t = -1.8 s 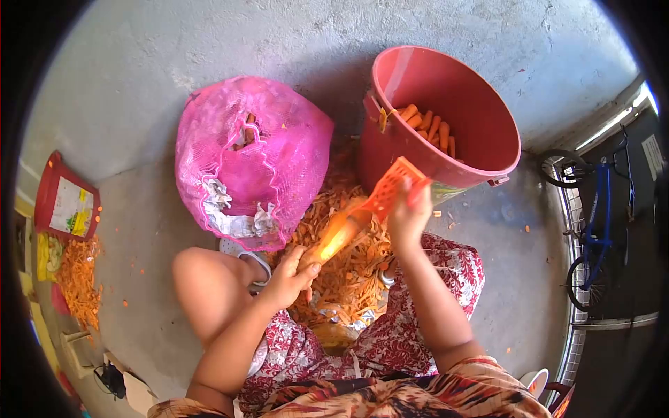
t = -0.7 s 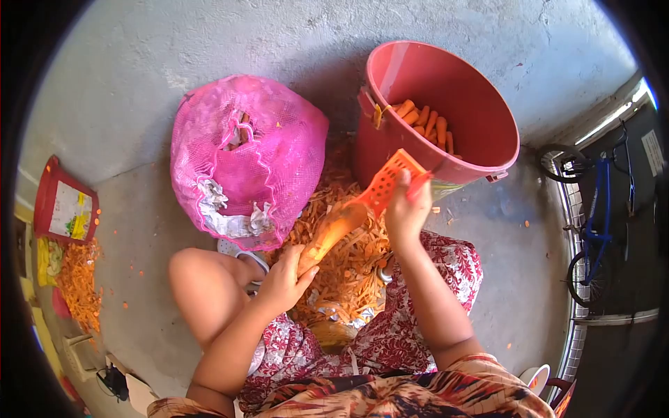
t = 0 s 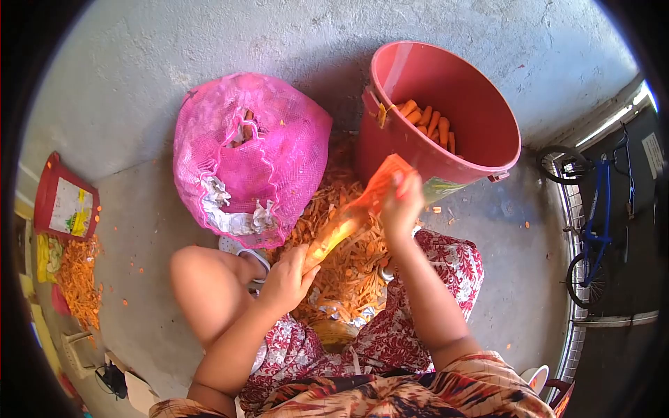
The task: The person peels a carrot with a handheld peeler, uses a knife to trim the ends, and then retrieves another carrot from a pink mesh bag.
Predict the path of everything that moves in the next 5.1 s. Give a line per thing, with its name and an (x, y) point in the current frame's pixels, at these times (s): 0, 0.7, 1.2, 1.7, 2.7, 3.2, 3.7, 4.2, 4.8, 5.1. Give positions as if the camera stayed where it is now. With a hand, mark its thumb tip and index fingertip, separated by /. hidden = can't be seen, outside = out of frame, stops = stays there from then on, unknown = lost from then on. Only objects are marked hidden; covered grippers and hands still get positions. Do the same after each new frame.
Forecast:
orange plastic peeler: (382, 185) (416, 174) (415, 174) (416, 174) (424, 176) (417, 178) (404, 182) (400, 187) (397, 191) (388, 203)
small red-handled knife: (406, 184) (451, 166) (449, 160) (449, 160) (458, 175) (445, 175) (432, 170) (437, 178) (431, 170) (411, 172)
right hand: (396, 178)/(401, 177) (435, 163)/(436, 170) (430, 166)/(432, 169) (434, 164)/(433, 169) (442, 169)/(438, 173) (433, 170)/(433, 176) (417, 172)/(420, 176) (420, 174)/(417, 175) (410, 172)/(402, 172) (391, 178)/(377, 187)

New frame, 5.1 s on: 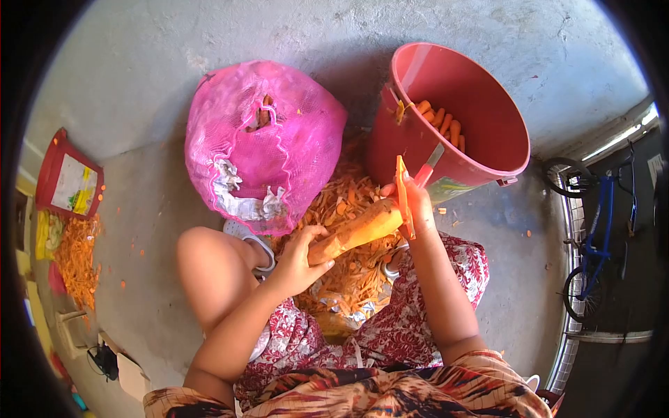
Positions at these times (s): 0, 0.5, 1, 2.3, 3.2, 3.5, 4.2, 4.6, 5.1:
large carrot: (355, 232) (342, 232) (342, 227) (345, 236) (349, 237) (333, 245) (342, 231) (328, 244) (340, 226)
orange plastic peeler: (403, 196) (392, 187) (419, 170) (392, 189) (418, 179) (357, 209) (389, 180) (350, 206) (411, 177)
small red-handled knife: (428, 167) (430, 169) (456, 161) (431, 188) (459, 176) (382, 202) (409, 178) (372, 199) (450, 170)
left hand: (332, 261)/(325, 232) (335, 263)/(328, 250) (332, 257)/(324, 247) (339, 264)/(336, 253) (335, 271)/(331, 253) (336, 262)/(323, 240) (329, 261)/(316, 243) stops
right hand: (408, 172)/(393, 179) (409, 169)/(405, 174) (440, 158)/(444, 165) (410, 179)/(407, 184) (437, 167)/(436, 168) (365, 200)/(377, 197) (397, 179)/(410, 175) (365, 195)/(371, 196) (430, 164)/(428, 167)

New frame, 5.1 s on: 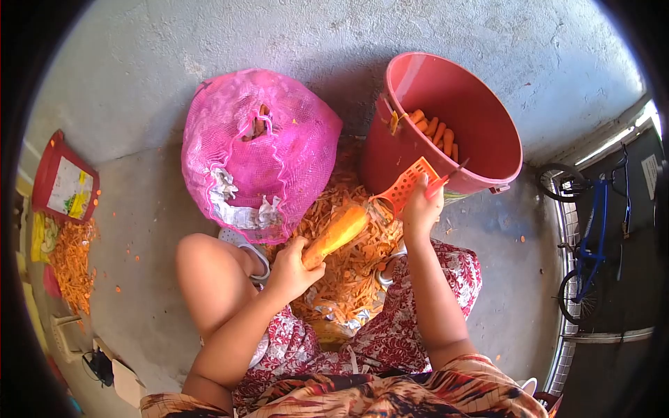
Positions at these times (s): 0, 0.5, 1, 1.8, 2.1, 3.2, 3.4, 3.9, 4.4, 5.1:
large carrot: (336, 235) (335, 237) (317, 253) (333, 241) (329, 246) (341, 260) (342, 252) (329, 249) (333, 252) (334, 264)
orange plastic peeler: (405, 187) (411, 188) (340, 210) (408, 185) (354, 208) (357, 216) (380, 196) (392, 192) (369, 205) (393, 189)
small red-handled knife: (443, 180) (453, 180) (354, 197) (436, 168) (378, 195) (386, 189) (417, 178) (433, 178) (407, 184) (420, 165)
left hand: (322, 265)/(309, 247) (321, 267)/(308, 248) (317, 262)/(307, 244) (311, 268)/(305, 254) (312, 265)/(308, 251) (343, 288)/(340, 265) (343, 275)/(335, 254) (329, 266)/(314, 256) (319, 267)/(311, 251) (313, 270)/(317, 253)
right hand: (424, 174)/(422, 177) (428, 175)/(424, 180) (357, 204)/(362, 193) (425, 176)/(430, 176) (377, 193)/(383, 185) (364, 194)/(355, 200) (394, 176)/(389, 182) (410, 176)/(405, 185) (385, 183)/(379, 192) (408, 174)/(408, 180)

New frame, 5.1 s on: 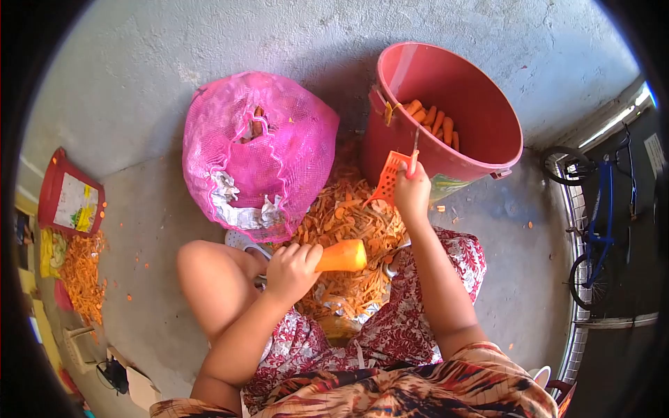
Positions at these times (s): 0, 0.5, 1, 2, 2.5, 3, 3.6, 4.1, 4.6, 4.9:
large carrot: (334, 257) (326, 243) (327, 245) (334, 242) (335, 249) (340, 250) (340, 253) (337, 248) (334, 242) (336, 240)
orange plastic peeler: (390, 179) (382, 177) (370, 181) (362, 194) (356, 199) (361, 199) (359, 200) (364, 197) (373, 193) (363, 195)
small red-handled knife: (415, 154) (399, 158) (375, 170) (397, 166) (393, 167) (399, 169) (391, 170) (395, 174) (411, 167) (399, 164)
left hand: (315, 264)/(317, 248) (311, 258)/(306, 245) (312, 260)/(307, 249) (340, 262)/(332, 243) (342, 265)/(335, 240) (347, 270)/(342, 252) (345, 271)/(340, 252) (341, 264)/(336, 241) (344, 263)/(337, 227) (347, 256)/(336, 231)
right hand: (404, 163)/(404, 169) (397, 172)/(403, 168) (375, 176)/(387, 170) (377, 174)/(376, 183) (367, 173)/(359, 176) (371, 174)/(361, 173) (368, 183)/(366, 187) (377, 181)/(374, 185) (384, 170)/(378, 172) (375, 172)/(371, 177)

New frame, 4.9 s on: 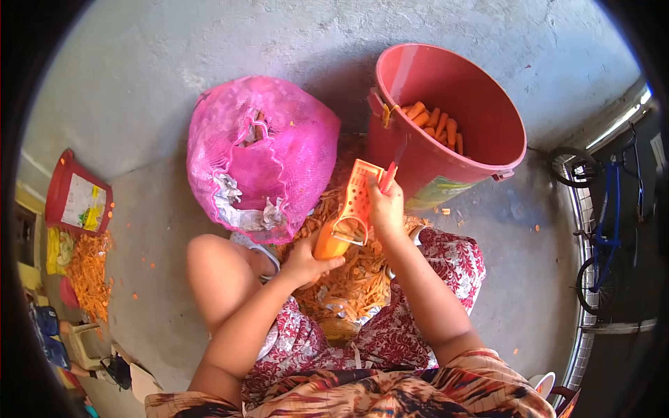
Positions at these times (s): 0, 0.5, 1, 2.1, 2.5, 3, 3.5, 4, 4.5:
large carrot: (331, 242) (306, 227) (311, 227) (312, 244) (315, 243) (332, 257) (345, 252) (352, 233) (346, 241)
orange plastic peeler: (358, 198) (352, 257) (355, 259) (351, 275) (351, 271) (356, 280) (356, 255) (357, 224) (400, 178)
small red-handled knife: (393, 167) (335, 227) (342, 232) (339, 248) (341, 246) hidden hidden hidden (431, 169)
left hand: (341, 258)/(333, 234) (318, 233)/(312, 227) (321, 236)/(316, 227) (321, 261)/(317, 246) (318, 257)/(310, 228) (336, 276)/(337, 246) (354, 268)/(354, 235) (343, 260)/(335, 231) (342, 265)/(346, 252)
right hand: (369, 175)/(366, 180) (350, 242)/(348, 237) (352, 248)/(347, 241) (346, 261)/(348, 261) (344, 259)/(349, 260) (350, 262)/(354, 264) (329, 250)/(321, 256) (361, 214)/(354, 216) (411, 169)/(419, 170)

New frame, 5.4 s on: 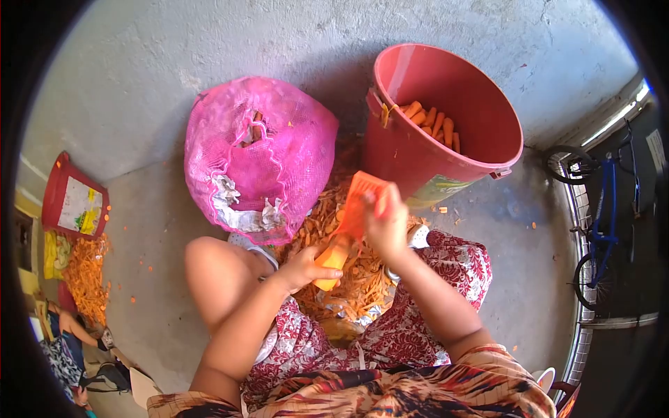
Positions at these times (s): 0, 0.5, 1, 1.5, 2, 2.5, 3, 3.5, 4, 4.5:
large carrot: (336, 256) (333, 261) (330, 256) (329, 265) (333, 256) (342, 251) (343, 241) (339, 246) (329, 262) (330, 264)
orange plastic peeler: (356, 209) (352, 215) (345, 217) (359, 214) (372, 206) (385, 186) (405, 174) (388, 194) (354, 215) (355, 210)
small red-handled knife: (384, 196) (376, 196) (367, 199) (395, 203) (409, 195) (413, 184) (438, 164) (430, 176) (387, 194) (384, 202)
left hand: (339, 274)/(340, 261) (341, 275)/(331, 256) (335, 269)/(321, 251) (333, 268)/(343, 254) (322, 267)/(347, 261) (334, 277)/(346, 263) (330, 271)/(344, 255) (333, 264)/(342, 242) (339, 267)/(342, 244) (338, 272)/(341, 251)
right hand: (366, 197)/(374, 192) (361, 205)/(369, 195) (360, 206)/(366, 198) (372, 196)/(376, 195) (385, 191)/(390, 187) (398, 177)/(407, 178) (419, 164)/(420, 168) (404, 174)/(399, 177) (365, 201)/(368, 200) (369, 195)/(374, 196)

